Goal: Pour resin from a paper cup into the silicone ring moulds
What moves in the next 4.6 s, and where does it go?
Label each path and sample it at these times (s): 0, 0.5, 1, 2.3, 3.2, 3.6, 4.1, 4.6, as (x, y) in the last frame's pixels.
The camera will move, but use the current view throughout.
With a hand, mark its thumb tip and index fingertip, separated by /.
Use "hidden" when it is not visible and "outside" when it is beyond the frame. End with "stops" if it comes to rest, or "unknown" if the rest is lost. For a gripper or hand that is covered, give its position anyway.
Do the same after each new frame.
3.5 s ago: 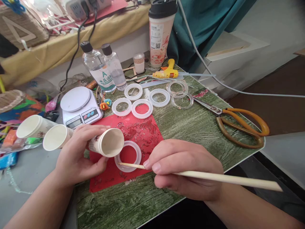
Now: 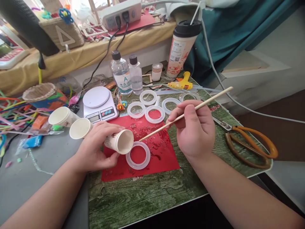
long wooden stick: (183, 115) (180, 117) (178, 119) (182, 116) stops
right hand: (186, 105)/(178, 108) (184, 106)/(176, 109) (180, 109)/(172, 112) stops

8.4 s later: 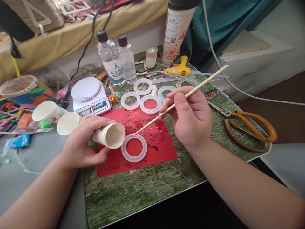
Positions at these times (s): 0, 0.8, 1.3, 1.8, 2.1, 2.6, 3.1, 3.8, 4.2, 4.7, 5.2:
paper cup with resin: (110, 135) (109, 136) (110, 136) (108, 134) (107, 133) (99, 131) (100, 129) (103, 130) stops
long wooden stick: (179, 102) (180, 102) (180, 102) (179, 102) (178, 102) (172, 105) (166, 107) (162, 108) (159, 112) (157, 117) (158, 119)
left hand: (107, 144)/(114, 124) (107, 145)/(114, 124) (106, 142)/(113, 125) (106, 144)/(107, 123) (106, 145)/(102, 121) (105, 142)/(86, 118) (103, 139)/(87, 114) (106, 139)/(90, 115) (110, 142)/(90, 115) (110, 142)/(89, 114) (108, 140)/(90, 115)
right hand: (176, 93)/(168, 100) (177, 93)/(168, 100) (177, 93)/(169, 100) (176, 92)/(168, 99) (175, 93)/(168, 99) (171, 95)/(166, 100) (164, 98)/(161, 103) (159, 100)/(157, 106) (154, 106)/(151, 110) (151, 114)/(147, 119) (154, 115)/(149, 120)

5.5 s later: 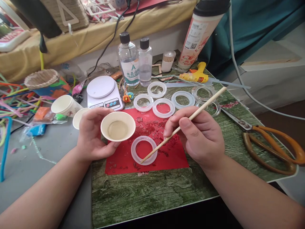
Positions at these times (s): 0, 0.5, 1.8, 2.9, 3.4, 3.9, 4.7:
paper cup with resin: (118, 128) (117, 128) (117, 128) (110, 130) (106, 119) (101, 140) (101, 143)
long wooden stick: (181, 127) (190, 122) (202, 109) (199, 103) (186, 107) (205, 141) (187, 203)
left hand: (119, 138)/(107, 112) (120, 140)/(108, 111) (121, 143)/(107, 113) (114, 143)/(100, 112) (106, 127)/(92, 99) (100, 148)/(84, 131) (120, 183)/(118, 196)
right hand: (179, 117)/(172, 122) (189, 109)/(181, 116) (205, 96)/(194, 104) (209, 90)/(202, 97) (206, 90)/(192, 99) (231, 132)/(195, 125) (187, 201)/(171, 192)

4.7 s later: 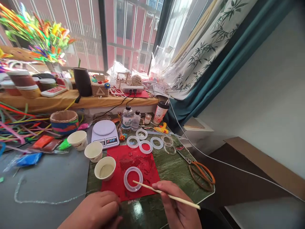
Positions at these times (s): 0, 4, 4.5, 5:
long wooden stick: (163, 193) (150, 126) (146, 125) (160, 131)
translucent silicone ring mould: (142, 134) (142, 134) (142, 134) (149, 128)
right hand: (163, 193)/(156, 188) (147, 132)/(148, 127) (145, 132)/(146, 128) (149, 131)/(152, 127)

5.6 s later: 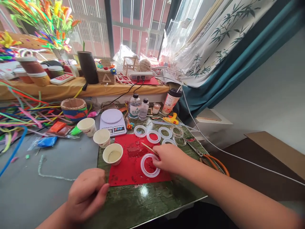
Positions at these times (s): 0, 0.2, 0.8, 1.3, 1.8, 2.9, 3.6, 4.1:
paper cup with resin: (113, 155) (113, 155) (113, 155) (113, 156) (114, 156) (112, 159) (89, 147) (95, 152)
long wooden stick: (151, 149) (152, 151) (150, 152) (151, 152) (150, 151) (155, 157) (132, 153) (125, 152)
translucent silicone ring mould: (150, 165) (151, 167) (147, 167) (148, 167) (146, 166) (150, 170) (127, 167) (120, 167)
left hand: (105, 180)/(97, 200) (93, 164)/(90, 183) (110, 161)/(103, 153) (117, 163)/(107, 147) (117, 160)/(108, 144) (117, 162)/(108, 148) (100, 151)/(83, 137) (103, 157)/(87, 142)
right hand: (154, 160)/(156, 161) (156, 162)/(158, 163) (152, 161)/(155, 162) (152, 161)/(155, 162) (151, 161)/(154, 163) (156, 165)/(159, 169) (133, 162)/(135, 164) (127, 161)/(130, 163)

